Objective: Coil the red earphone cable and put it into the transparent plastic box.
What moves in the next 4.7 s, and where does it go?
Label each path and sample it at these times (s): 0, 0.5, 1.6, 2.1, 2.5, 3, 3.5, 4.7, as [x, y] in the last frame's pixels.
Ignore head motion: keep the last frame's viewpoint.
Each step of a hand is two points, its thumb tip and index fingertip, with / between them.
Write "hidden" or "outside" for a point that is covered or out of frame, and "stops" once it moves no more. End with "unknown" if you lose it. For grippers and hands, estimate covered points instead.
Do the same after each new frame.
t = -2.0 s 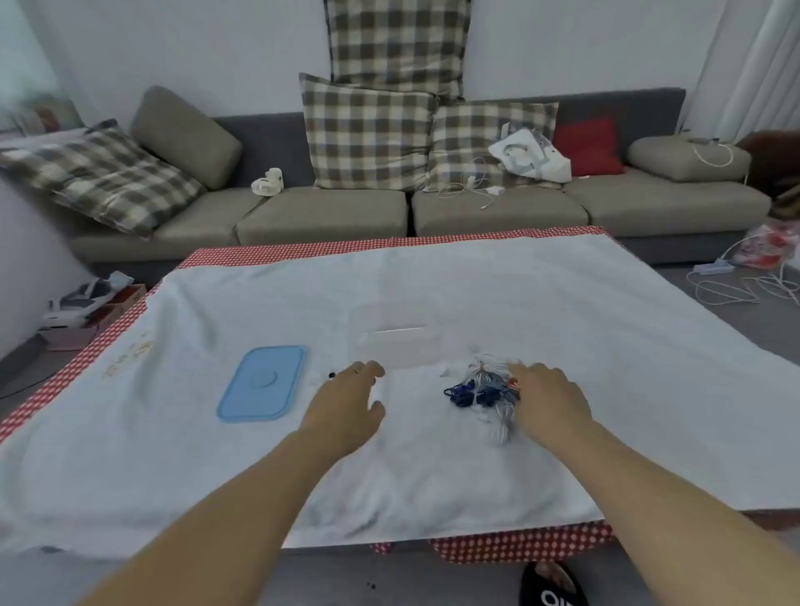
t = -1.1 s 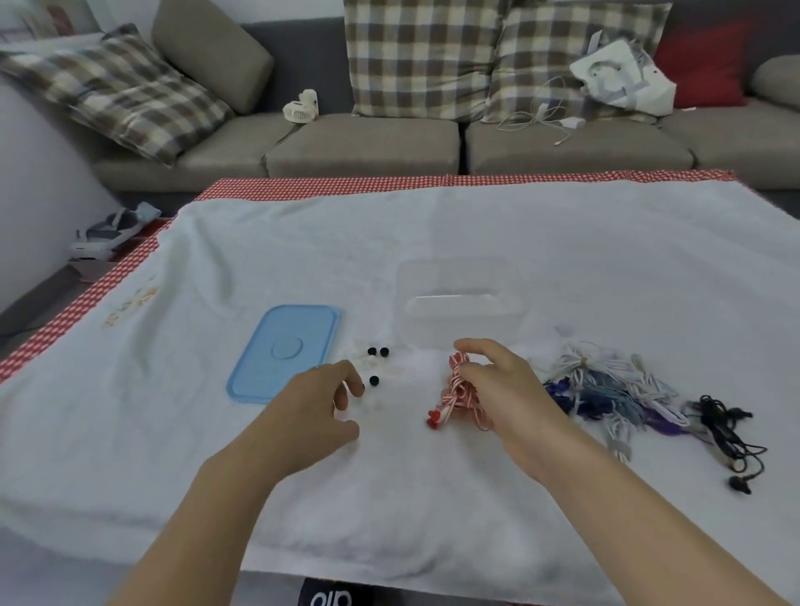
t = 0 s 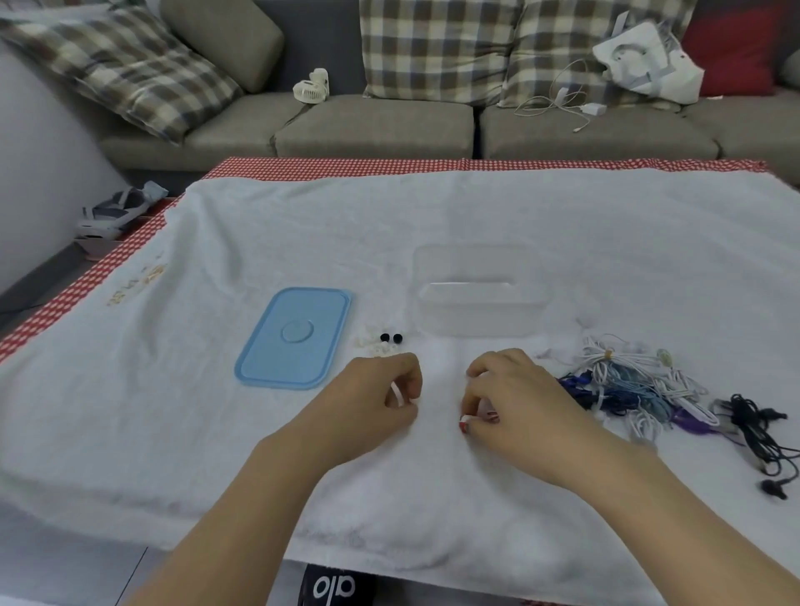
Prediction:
red and white earphone cable: [479, 417] [473, 419] [490, 419] [487, 409] [481, 395] [481, 390] [485, 384] [489, 388]
left hand: [410, 404]/[413, 399] [429, 397]/[427, 392] [448, 382]/[458, 373] [460, 366]/[459, 357] [460, 345]/[463, 342] [463, 339]/[466, 337] [466, 331]/[469, 328] [462, 336]/[463, 331]
right hand: [456, 412]/[460, 411] [449, 389]/[445, 386] [468, 374]/[459, 381] [473, 356]/[463, 361] [474, 337]/[471, 342] [477, 323]/[475, 343] [489, 324]/[477, 328] [482, 325]/[483, 340]

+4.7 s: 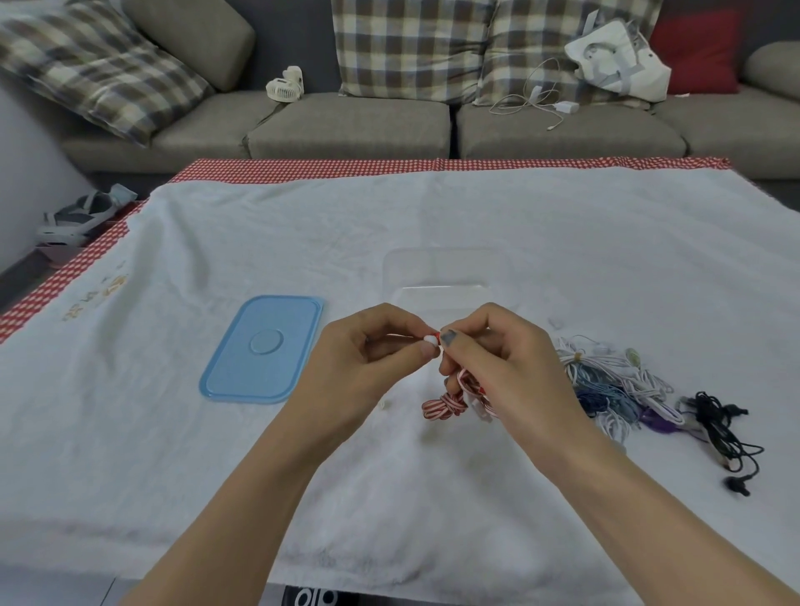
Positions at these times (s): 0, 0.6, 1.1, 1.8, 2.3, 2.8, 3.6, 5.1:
red and white earphone cable: [456, 399] [450, 407] [457, 411] [455, 416] [464, 378] [445, 367] [441, 375] [453, 404]
left hand: [429, 346]/[430, 341] [432, 345]/[427, 341] [432, 346]/[437, 345] [436, 341]/[441, 336] [455, 371]/[439, 360] [417, 368]/[421, 369] [415, 362]/[424, 370] [423, 366]/[418, 362]
right hand: [448, 334]/[449, 350] [448, 336]/[444, 351] [447, 332]/[445, 352] [448, 325]/[444, 363] [466, 319]/[442, 330] [464, 352]/[456, 312] [456, 350]/[446, 349] [445, 351]/[442, 355]

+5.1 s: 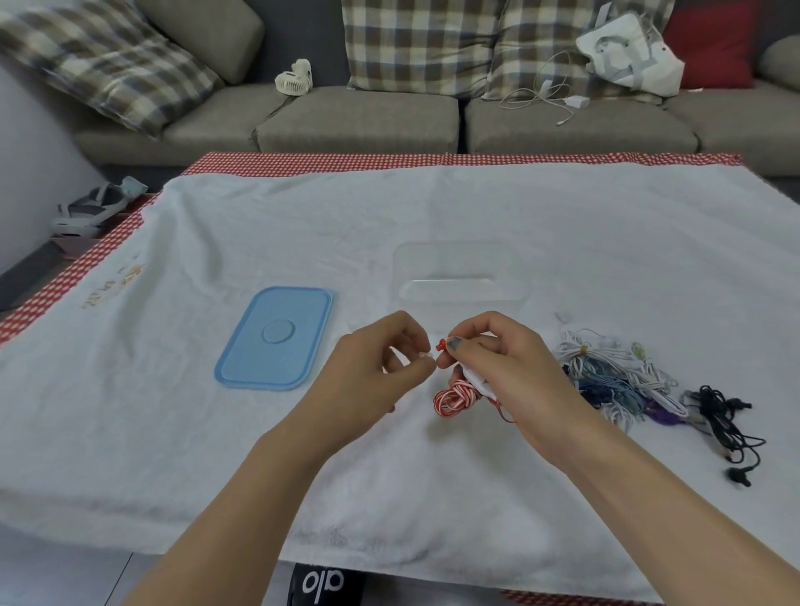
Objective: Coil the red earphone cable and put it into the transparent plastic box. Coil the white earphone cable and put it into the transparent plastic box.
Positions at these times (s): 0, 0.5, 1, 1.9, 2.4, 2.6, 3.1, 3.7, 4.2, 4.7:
red and white earphone cable: [461, 392] [465, 395] [471, 389] [473, 384] [475, 380] [474, 382] [470, 382] [470, 360] [433, 282] [422, 276]
left hand: [432, 355]/[428, 351] [440, 357]/[437, 347] [443, 343]/[445, 338] [444, 326]/[441, 316] [446, 328]/[449, 327] [447, 331]/[445, 327] [447, 327]/[449, 329] [444, 318]/[447, 309] [399, 283]/[404, 265] [404, 276]/[400, 250]
right hand: [454, 341]/[451, 345] [454, 340]/[451, 346] [455, 331]/[457, 346] [456, 324]/[455, 343] [459, 319]/[455, 341] [461, 317]/[458, 348] [462, 315]/[457, 346] [461, 310]/[443, 317] [420, 261]/[427, 265] [421, 241]/[427, 259]

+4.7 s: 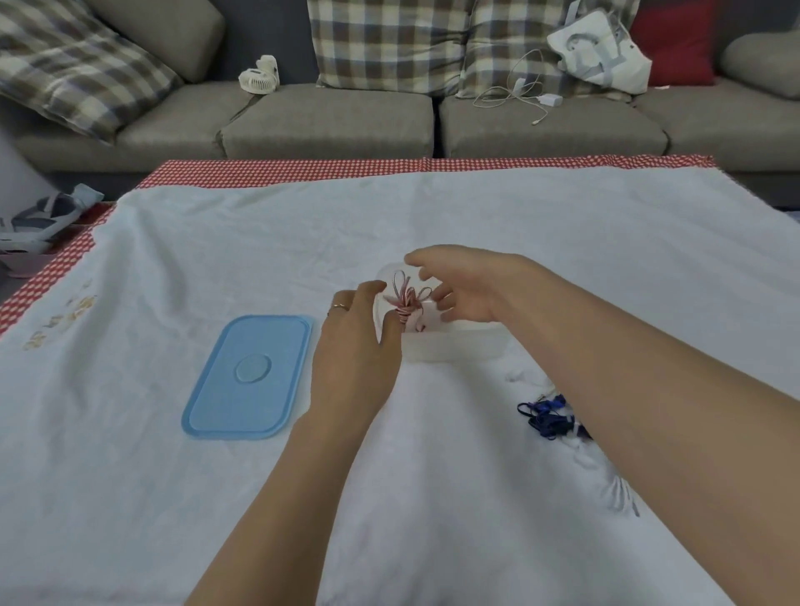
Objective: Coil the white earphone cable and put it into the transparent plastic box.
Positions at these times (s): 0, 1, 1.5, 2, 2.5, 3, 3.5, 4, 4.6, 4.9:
white earphone cable: hidden [603, 360] [563, 418] [539, 440] [473, 416] [432, 417] [413, 435] [448, 411] [475, 396] [501, 387]
left hand: [390, 307]/[383, 278] [495, 385]/[498, 358] [512, 393]/[494, 334] [459, 405]/[457, 426] [436, 425]/[411, 414] [346, 382]/[350, 369] [354, 372]/[355, 373] [392, 403]/[406, 403] [418, 384]/[439, 381] [420, 385]/[437, 379]
right hand: [406, 267]/[413, 283] [590, 342]/[583, 343] [528, 368]/[506, 356] [475, 408]/[496, 406] [425, 412]/[422, 416] [410, 418]/[416, 423] [410, 415]/[400, 418] [426, 400]/[411, 404] [432, 386]/[430, 386] [455, 357]/[451, 369]

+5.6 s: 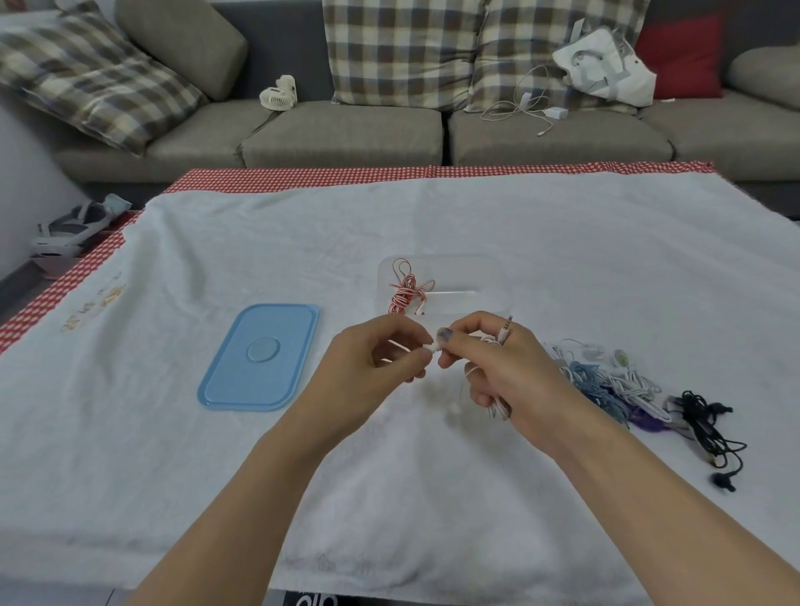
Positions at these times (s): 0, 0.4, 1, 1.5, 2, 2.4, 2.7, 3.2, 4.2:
white earphone cable: [490, 369] [492, 375] [484, 373] [473, 371] [460, 363] [451, 363] [455, 360] [460, 357] [481, 342]
left hand: [427, 350]/[429, 346] [434, 346]/[439, 342] [435, 354]/[440, 343] [447, 388]/[456, 374] [413, 360]/[411, 350] [394, 349]/[397, 347] [350, 361]/[361, 355] [355, 362]/[360, 359] [408, 339]/[420, 335]
right hand: [443, 331]/[444, 344] [447, 338]/[451, 342] [450, 328]/[446, 329] [454, 336]/[444, 316] [432, 367]/[417, 360] [409, 362]/[419, 365] [417, 358]/[429, 360] [423, 355]/[419, 352] [440, 332]/[438, 331]

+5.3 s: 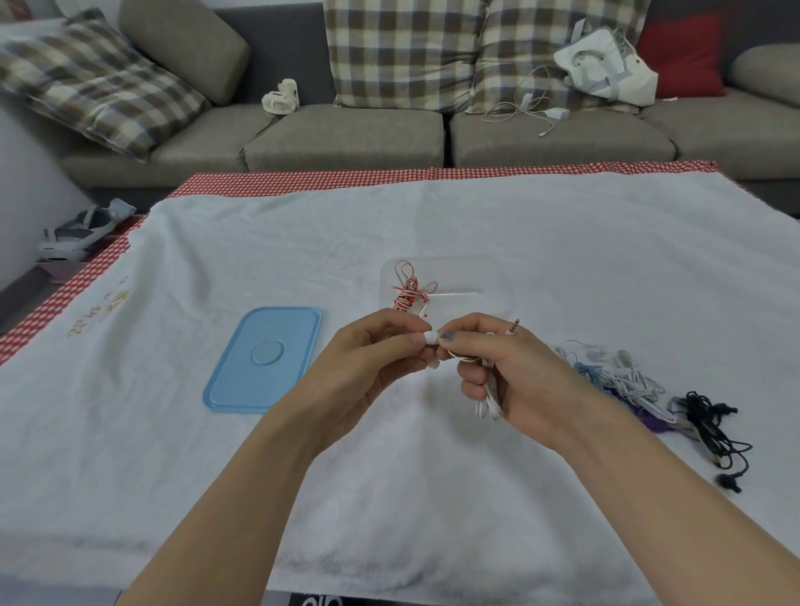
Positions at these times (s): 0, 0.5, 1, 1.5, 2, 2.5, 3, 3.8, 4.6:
white earphone cable: [485, 375] [465, 296] [414, 301] [424, 301] stops
white earphone cable: [561, 367] [561, 367] [561, 367] [561, 367] [572, 388] [527, 364] [513, 365] [457, 349] [436, 368]
left hand: [424, 341]/[431, 335] [381, 296]/[385, 283] [390, 301]/[389, 282] [459, 336]/[464, 323] [483, 374]/[482, 352] [489, 360]/[494, 354] [451, 354]/[457, 364] [416, 336]/[420, 349] [334, 372]/[348, 365]
right hand: [440, 344]/[440, 339] [432, 272]/[430, 268] [399, 291]/[398, 290] [555, 308]/[547, 298] [554, 360]/[551, 340] [513, 340]/[482, 332] [467, 343]/[476, 352] [428, 357]/[424, 351] [428, 381]/[419, 378]

